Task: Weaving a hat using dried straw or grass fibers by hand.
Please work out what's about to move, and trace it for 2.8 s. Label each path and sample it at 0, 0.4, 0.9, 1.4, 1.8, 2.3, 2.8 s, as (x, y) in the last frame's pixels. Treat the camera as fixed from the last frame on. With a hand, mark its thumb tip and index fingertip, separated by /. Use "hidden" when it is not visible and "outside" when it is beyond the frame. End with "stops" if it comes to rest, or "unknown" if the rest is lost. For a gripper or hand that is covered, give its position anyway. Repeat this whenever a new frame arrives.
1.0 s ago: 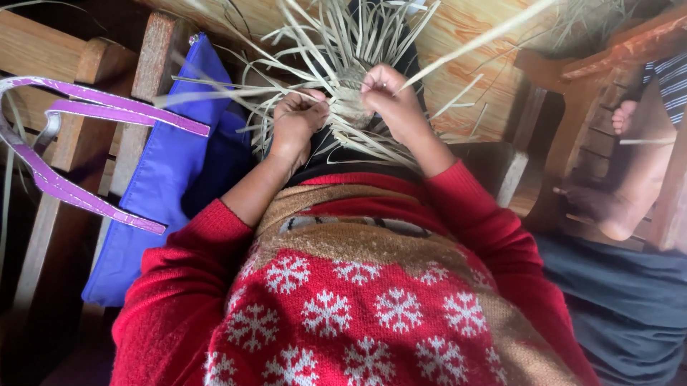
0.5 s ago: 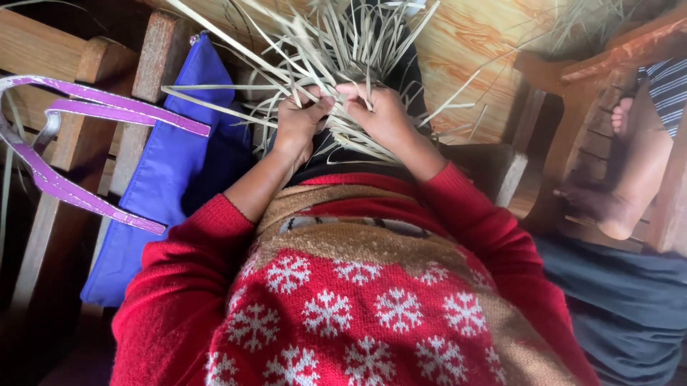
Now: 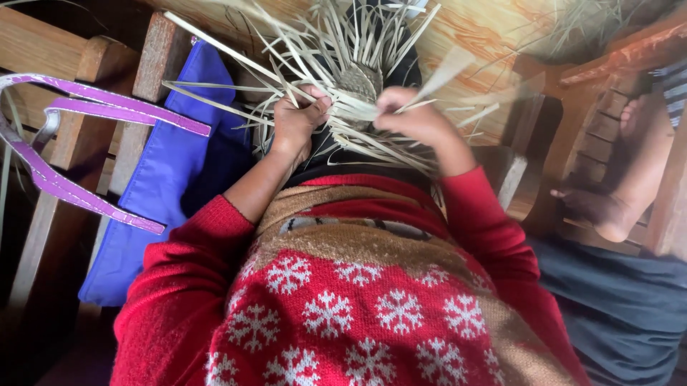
left hand: (331, 97)/(324, 95) (302, 117)/(298, 99) (302, 137)/(306, 112) (303, 113)/(310, 117) (330, 128)/(333, 121) (338, 116)/(333, 116) (330, 119)/(331, 118)
right hand: (376, 119)/(378, 109) (422, 103)/(451, 50) (337, 112)/(333, 103) (342, 101)/(345, 94) (334, 109)/(331, 109) (334, 114)/(334, 117) (358, 131)/(351, 131)

